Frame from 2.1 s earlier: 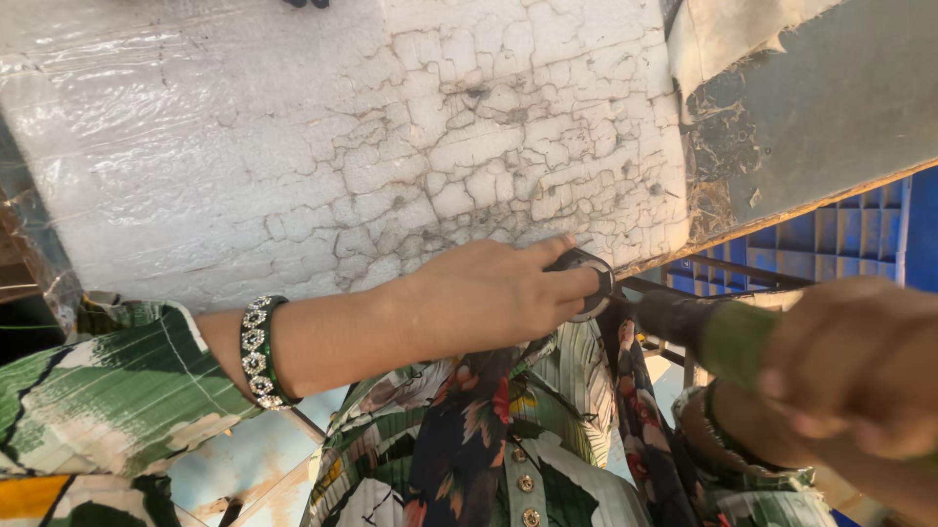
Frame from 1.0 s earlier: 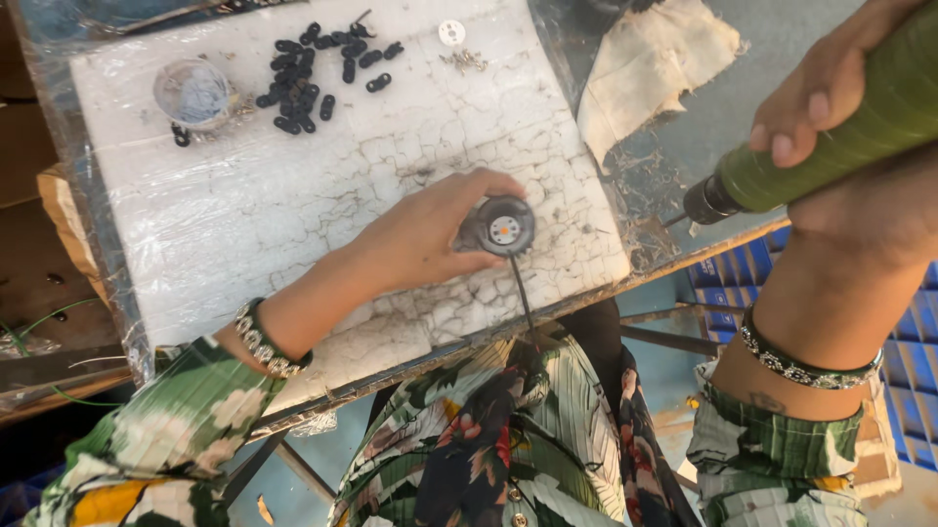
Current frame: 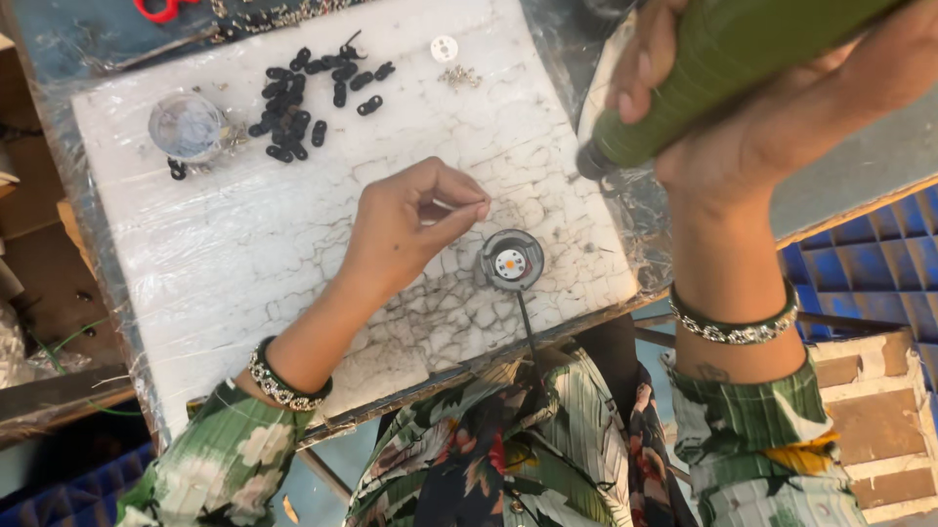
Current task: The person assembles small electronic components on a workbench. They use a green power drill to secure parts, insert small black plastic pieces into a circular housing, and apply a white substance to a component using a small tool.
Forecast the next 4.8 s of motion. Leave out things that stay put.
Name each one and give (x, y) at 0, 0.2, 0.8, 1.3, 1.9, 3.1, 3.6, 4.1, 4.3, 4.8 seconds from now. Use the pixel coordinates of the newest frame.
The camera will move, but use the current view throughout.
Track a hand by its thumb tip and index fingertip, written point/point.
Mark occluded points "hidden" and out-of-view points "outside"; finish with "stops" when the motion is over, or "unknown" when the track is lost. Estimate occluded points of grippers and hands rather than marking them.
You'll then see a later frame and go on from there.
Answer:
green power drill: (733, 66) (638, 80) (622, 106) (659, 134) (651, 192) (668, 233) (669, 260) (685, 261) (676, 256) (675, 265)
black round housing with LED board and cable: (511, 261) (511, 261) (511, 261) (511, 261) (500, 274) stops
tiny metal screw: (488, 202) (481, 216) (481, 221) hidden hidden hidden hidden hidden hidden hidden
left hand: (478, 210)/(470, 205) (466, 213)/(451, 177) (465, 218)/(453, 179) (489, 335)/(500, 214) (501, 317)/(509, 238) (507, 308)/(497, 247) (506, 310)/(496, 250) (511, 304)/(499, 251) (509, 305)/(498, 251) (503, 313)/(497, 250)
right hand: (920, 81)/(690, 37) (856, 79)/(603, 55) (819, 137)/(571, 75) (835, 187)/(627, 81) (853, 250)/(628, 156) (821, 302)/(661, 194) (804, 324)/(693, 212) (855, 370)/(666, 231) (858, 340)/(659, 239) (836, 363)/(662, 236)

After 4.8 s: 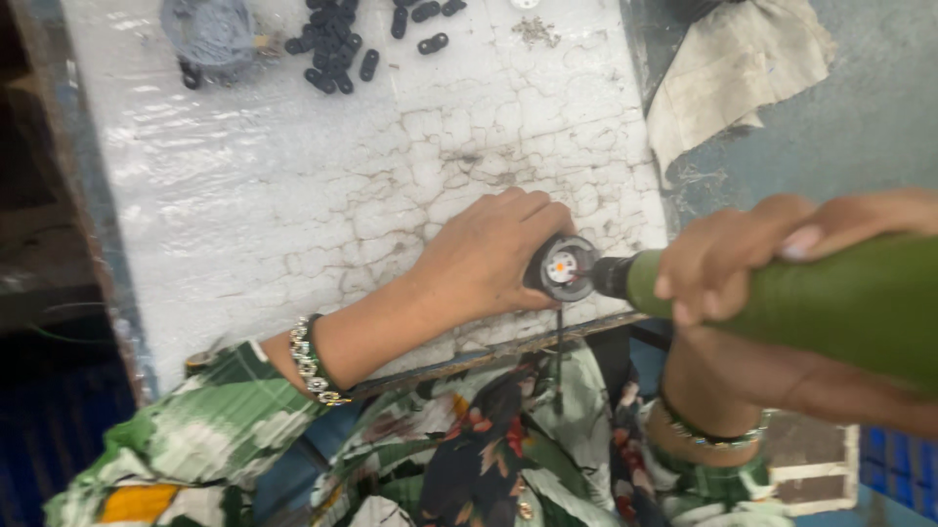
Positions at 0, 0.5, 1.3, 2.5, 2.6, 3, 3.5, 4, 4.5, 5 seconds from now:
green power drill: (799, 293) (894, 115) hidden hidden hidden hidden hidden hidden hidden hidden
black round housing with LED board and cable: (563, 268) (554, 243) (550, 244) (568, 277) (544, 262) (534, 252) (544, 251) (539, 256) (542, 264) (545, 269)
left hand: (553, 304)/(560, 237) (551, 288)/(572, 213) (540, 283)/(589, 219) (562, 275)/(550, 248) (560, 268)/(549, 239) (548, 224)/(536, 213) (554, 215)/(539, 208) (543, 212)/(522, 197) (404, 80)/(392, 50) (377, 92)/(363, 72)
right hand: outside/(795, 260) outside/(937, 33) (691, 153)/(694, 136) (534, 282)/(573, 212) (533, 284)/(593, 203) (536, 287)/(576, 213) (541, 286)/(568, 213) (541, 295)/(550, 219) (537, 302)/(549, 228) (536, 304)/(551, 231)

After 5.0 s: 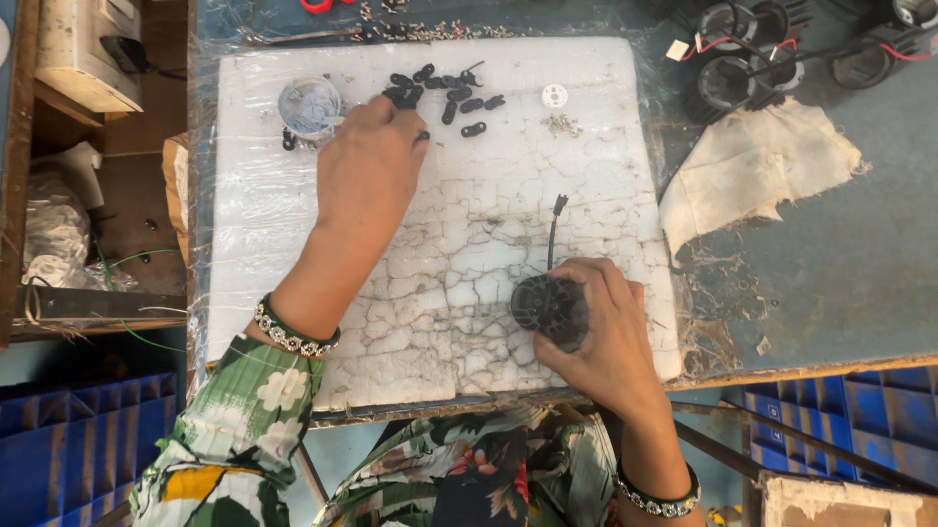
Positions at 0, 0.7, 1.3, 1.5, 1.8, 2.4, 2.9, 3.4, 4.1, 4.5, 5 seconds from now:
black round housing with LED board and cable: (548, 307) (574, 313) (568, 308) (565, 308) (548, 299) stops
small black plastic clip: (421, 138) (561, 308) (567, 304) (562, 304) hidden hidden hidden hidden hidden hidden hidden
tiny metal screw: hidden hidden hidden hidden hidden (578, 132) (600, 184) (607, 266) (571, 306) stops
left hand: (422, 147)/(412, 131) (552, 322)/(556, 308) (544, 344)/(551, 307) (536, 344)/(548, 306) (533, 340)/(545, 304) stops
right hand: (539, 340)/(555, 273) (551, 342)/(569, 275) (547, 347)/(570, 274) (545, 345)/(573, 269) (612, 245)/(612, 224) (584, 132)/(585, 126) (598, 179)/(604, 179) (616, 268)/(607, 258) (578, 306)/(571, 287) (582, 316)/(573, 296) (581, 336)/(573, 301)

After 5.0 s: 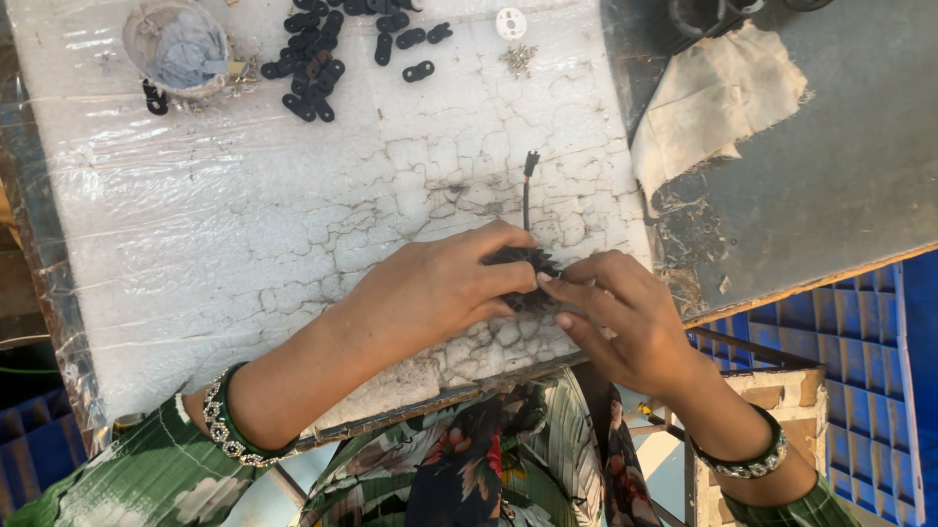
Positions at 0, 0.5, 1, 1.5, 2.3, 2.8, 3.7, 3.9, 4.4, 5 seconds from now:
green power drill: hidden hidden outside outside (807, 304) (776, 282) (834, 260) outside outside outside
black round housing with LED board and cable: (526, 280) (534, 270) (538, 275) (531, 268) (535, 265) (534, 266) (525, 258) (518, 254) (498, 236) (498, 236)
tiny metal screw: hidden hidden hidden hidden hidden hidden hidden hidden (503, 10) (507, 156)
left hand: (510, 324)/(523, 287) (516, 316)/(528, 280) (519, 321)/(548, 284) (511, 313)/(537, 278) (511, 307)/(528, 271) (513, 305)/(525, 272) (511, 303)/(533, 248) (516, 254)/(511, 197) (491, 28)/(488, 19) (502, 146)/(491, 140)
right hand: (561, 316)/(551, 280) (585, 296)/(577, 273) unknown

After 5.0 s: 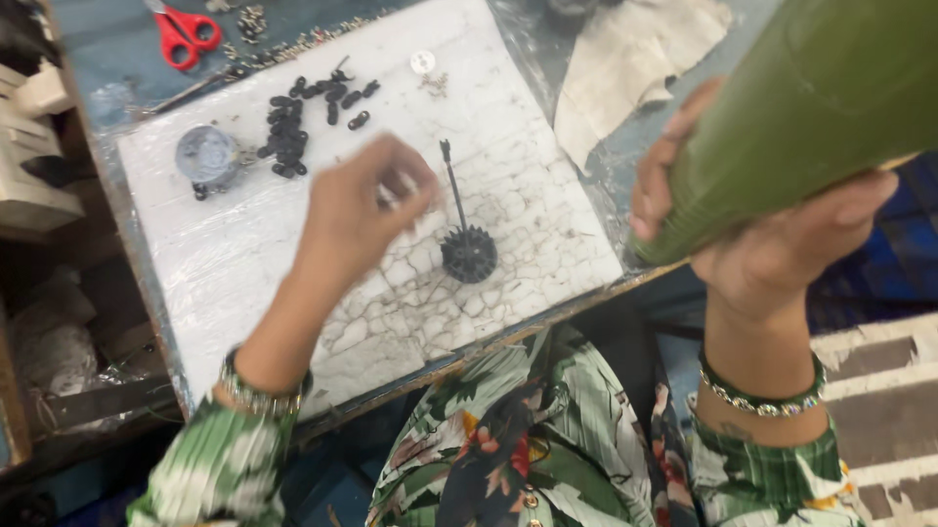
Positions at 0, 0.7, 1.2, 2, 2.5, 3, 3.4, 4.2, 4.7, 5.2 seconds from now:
green power drill: (791, 117) (726, 134) (694, 137) (607, 115) (499, 103) (594, 132) (538, 130) (527, 138) (414, 146) (546, 147)
black round housing with LED board and cable: (469, 255) (469, 255) (469, 255) (469, 255) (469, 255) (469, 255) (472, 273) (468, 277) (453, 286) (470, 283)
tiny metal screw: (438, 198) (464, 247) (468, 259) hidden hidden hidden hidden hidden hidden hidden
left hand: (431, 192)/(423, 190) (447, 257)/(458, 241) (457, 261)/(456, 254) (416, 295)/(442, 271) (484, 453)/(493, 435) (458, 367)/(459, 348) (493, 300)/(471, 242) (487, 302)/(450, 231) (479, 300)/(456, 265) (490, 303)/(473, 246)
right hand: (889, 203)/(685, 136) (809, 198)/(628, 135) (771, 206)/(628, 123) (783, 217)/(629, 190) (740, 159)/(598, 136) (797, 138)/(579, 125) (688, 182)/(478, 158) (635, 201)/(457, 165) (543, 233)/(458, 162) (683, 189)/(485, 180)

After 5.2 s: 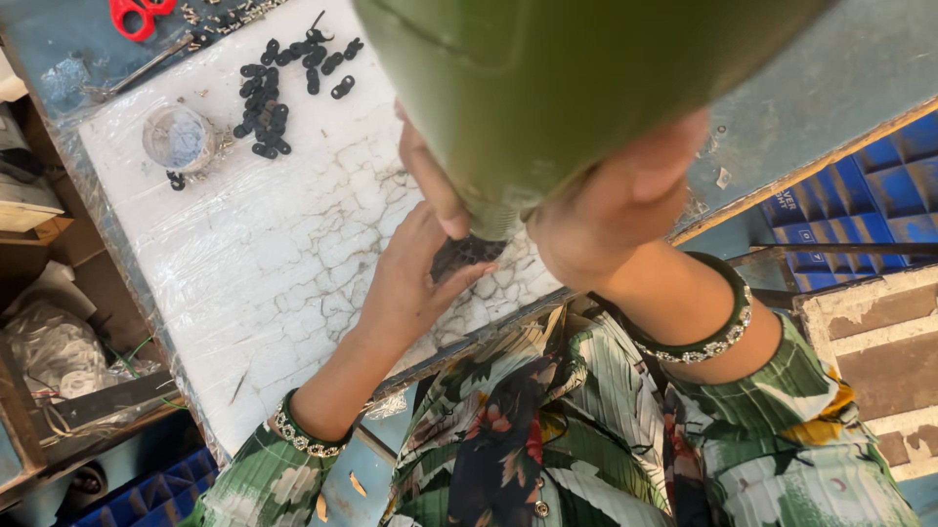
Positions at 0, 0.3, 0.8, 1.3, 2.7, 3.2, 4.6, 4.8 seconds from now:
green power drill: (535, 88) (553, 95) (552, 93) (511, 91) hidden hidden hidden hidden
black round housing with LED board and cable: (467, 252) (466, 247) (467, 248) (458, 249) outside outside hidden hidden
empty black round housing with wire: hidden hidden hidden hidden outside outside (485, 206) (480, 202)
left hand: (490, 273)/(465, 212) (486, 271)/(465, 219) (490, 270)/(464, 213) (490, 269)/(419, 172) (488, 255)/(434, 186) (508, 270)/(488, 211) (495, 265)/(468, 195) (496, 272)/(466, 201)
right hand: (713, 126)/(457, 137) (767, 107)/(477, 115) (760, 96)/(459, 136) (697, 105)/(466, 108) outside outside (523, 204)/(507, 186) (510, 265)/(505, 179)

